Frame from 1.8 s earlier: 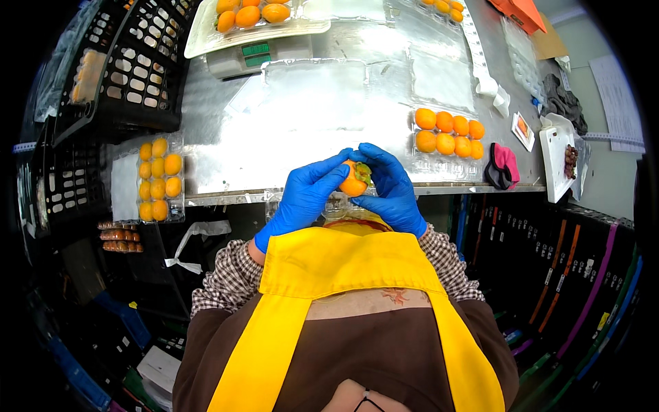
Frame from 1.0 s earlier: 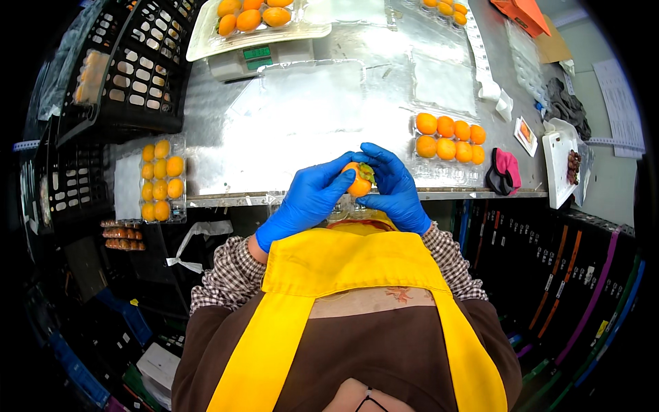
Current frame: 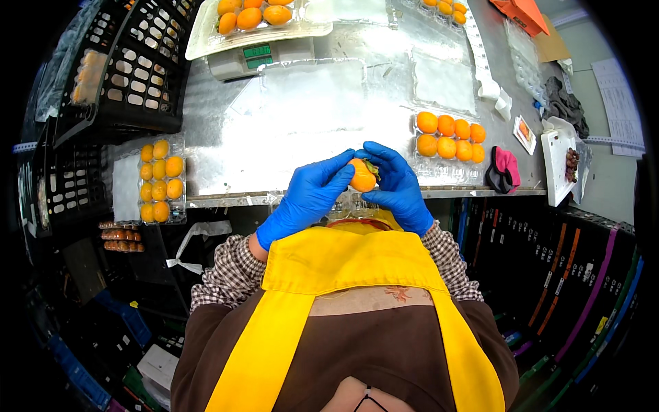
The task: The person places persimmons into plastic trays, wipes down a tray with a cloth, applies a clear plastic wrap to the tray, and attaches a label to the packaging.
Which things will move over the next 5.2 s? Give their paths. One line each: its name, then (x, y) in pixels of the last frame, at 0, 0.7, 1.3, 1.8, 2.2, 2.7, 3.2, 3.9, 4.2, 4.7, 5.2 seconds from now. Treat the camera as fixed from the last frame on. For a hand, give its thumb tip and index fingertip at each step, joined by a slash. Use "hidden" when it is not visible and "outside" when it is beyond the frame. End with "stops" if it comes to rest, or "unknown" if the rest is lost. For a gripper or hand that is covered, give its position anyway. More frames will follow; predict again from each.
persimmon with green calyx: (362, 175) (358, 171) (354, 166) (361, 170) (365, 170) (367, 168) (368, 169) (369, 161) (371, 158) (374, 165) (377, 156)
left hand: (350, 171)/(352, 156) (345, 155)/(352, 149) (342, 156)/(347, 145) (348, 157)/(351, 151) (352, 153)/(354, 150) (352, 152)/(354, 151) (354, 154)/(356, 152) (363, 154)/(363, 149) (363, 151)/(362, 143) (373, 157)/(366, 155) (365, 135)/(362, 142)
right hand: (365, 197)/(368, 145) (360, 192)/(366, 144) (354, 189)/(362, 139) (366, 177)/(364, 139) (375, 178)/(369, 139) (370, 182)/(370, 137) (379, 180)/(371, 139) (379, 164)/(378, 141) (378, 167)/(380, 140) (379, 178)/(379, 146) (382, 174)/(385, 138)

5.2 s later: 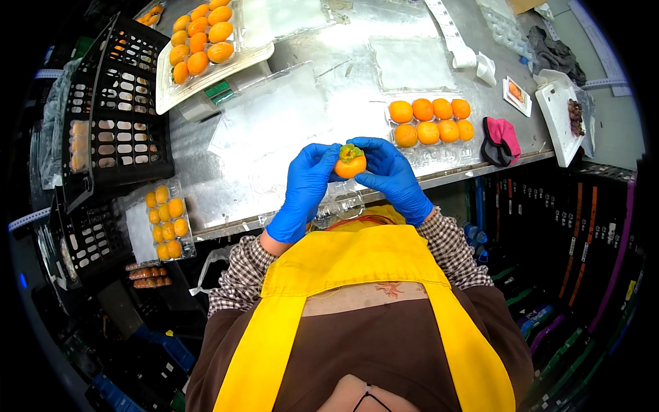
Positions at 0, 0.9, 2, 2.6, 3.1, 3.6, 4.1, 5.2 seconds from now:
persimmon with green calyx: (350, 162) (352, 159) (394, 162) (342, 173) (351, 177) (411, 159) stops
persimmon with green calyx: hidden hidden hidden hidden hidden (296, 222) (296, 222) (310, 203)
left hand: (334, 144)/(336, 150) (327, 150)/(336, 152) (335, 189)/(321, 157) (347, 191)/(342, 150) (355, 194)/(340, 147) (322, 171)/(307, 138) (280, 199)/(259, 166) (322, 219)/(306, 183)
right hand: (357, 180)/(355, 143) (346, 172)/(359, 135) (409, 150)/(396, 151) (356, 202)/(371, 148) (354, 193)/(356, 157) (401, 166)/(422, 146) (398, 166)/(421, 147) (322, 195)/(318, 187)

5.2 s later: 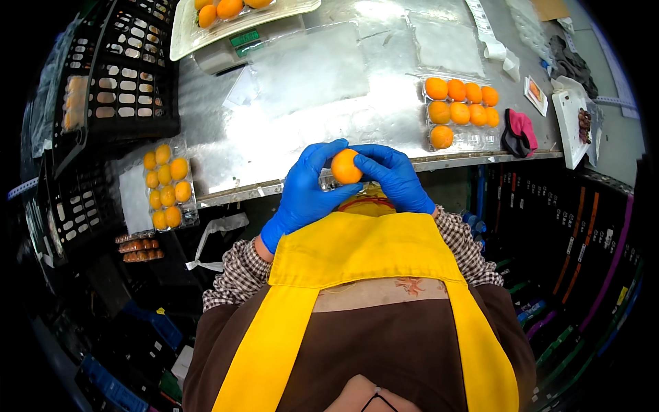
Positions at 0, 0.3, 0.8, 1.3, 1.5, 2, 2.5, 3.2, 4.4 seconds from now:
persimmon with green calyx: (347, 166) (376, 162) (432, 152) (476, 143) (461, 136) stops
empty clear plastic clamshell tray: (319, 108) (319, 108) (319, 108) (319, 108) (319, 108) (319, 108) (374, 120) (522, 7) (527, 19)
left hand: (356, 185)/(345, 144) (380, 181)/(372, 134) (365, 166)/(351, 114) (325, 149)/(308, 109) (287, 136)/(266, 110) (273, 144)/(259, 134) (315, 129)/(328, 131) (522, 36)/(519, 22) (168, 102)/(168, 102)
right hand: (358, 159)/(351, 152) (386, 154)/(369, 142) (446, 153)/(420, 138) (468, 145)/(481, 134) (452, 142)/(468, 130) (410, 142)/(418, 125) (434, 150)/(440, 123) (533, 63)/(540, 33) outside

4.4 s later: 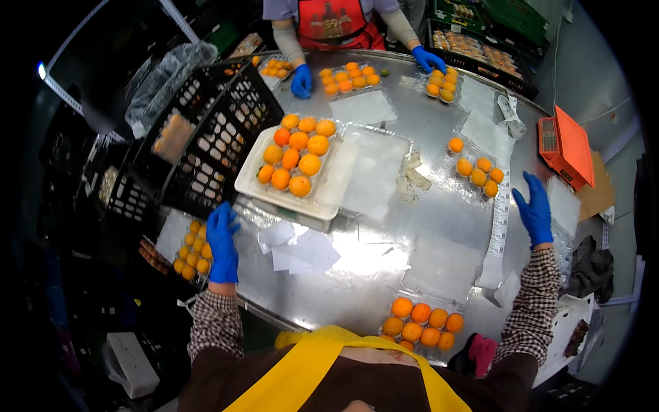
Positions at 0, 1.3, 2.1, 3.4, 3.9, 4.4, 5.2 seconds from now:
clear clamshell tray of twelve persimmons: (295, 153) (315, 151) (306, 171) (311, 169) (316, 167) (305, 175) (309, 170)
white foam sheet: (371, 173) (370, 160) (314, 111) (319, 136) (316, 161) (305, 156) (301, 164)
orange persimmon: (266, 174) (303, 173) hidden (340, 192) (340, 192) (331, 195) (330, 203)
left hand: (225, 209)/(227, 205) (279, 130)/(295, 137) (254, 191)/(262, 181) (267, 121)/(270, 124) (274, 171)/(274, 160) (257, 127)/(263, 122) (266, 96)/(276, 101)
right hand: (515, 195)/(527, 175) (416, 194)/(408, 195) (317, 177)/(319, 163) (398, 253)/(412, 246) (348, 201)/(362, 184) (329, 201)/(341, 185) (330, 210)/(331, 198)

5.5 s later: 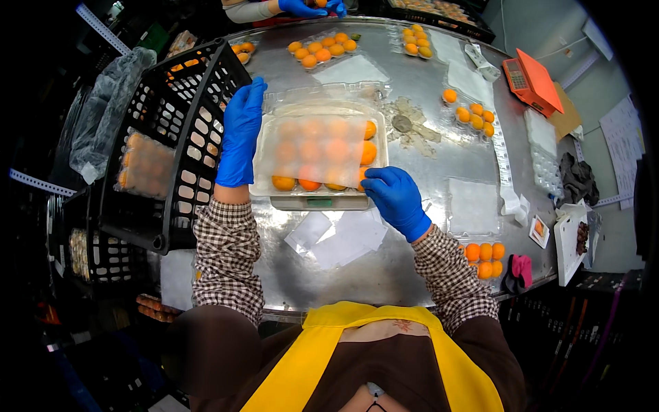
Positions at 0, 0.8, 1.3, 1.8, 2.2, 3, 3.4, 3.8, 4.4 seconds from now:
white foam sheet: (319, 149) (318, 111) (326, 90) stops
left hand: (257, 80)/(264, 85) (304, 149)/(294, 78) (292, 77)/(292, 39) (293, 79)/(294, 48) stops
right hand: (370, 191)/(368, 183) (349, 134)/(355, 98) (331, 150)/(328, 129) (317, 154)/(310, 150) (314, 155)/(311, 152) (321, 157)/(314, 144) (319, 157)/(316, 138) (315, 158)/(313, 134) (323, 183)/(314, 159)

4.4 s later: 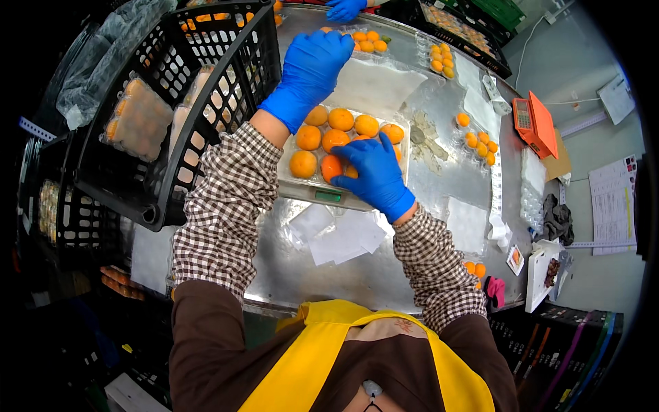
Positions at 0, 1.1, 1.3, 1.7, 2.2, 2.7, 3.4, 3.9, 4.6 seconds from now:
white foam sheet: (369, 85) (368, 87) (362, 103) (346, 140) (345, 142) (347, 142) (335, 143) (338, 147) (342, 149)
left hand: (332, 60)/(348, 37) (329, 67)/(346, 43) (320, 89)/(338, 64) (302, 167)/(322, 140) (309, 164)/(317, 137) (323, 110)/(326, 87) (322, 105)/(322, 83) stops
right hand: (339, 177)/(336, 151) (337, 181)/(331, 165) (367, 202)/(370, 187) (407, 210)/(415, 198) (396, 191)/(401, 178) (354, 195)/(368, 159) (387, 135)/(391, 123) (386, 141)/(389, 126) (353, 163)/(361, 136)

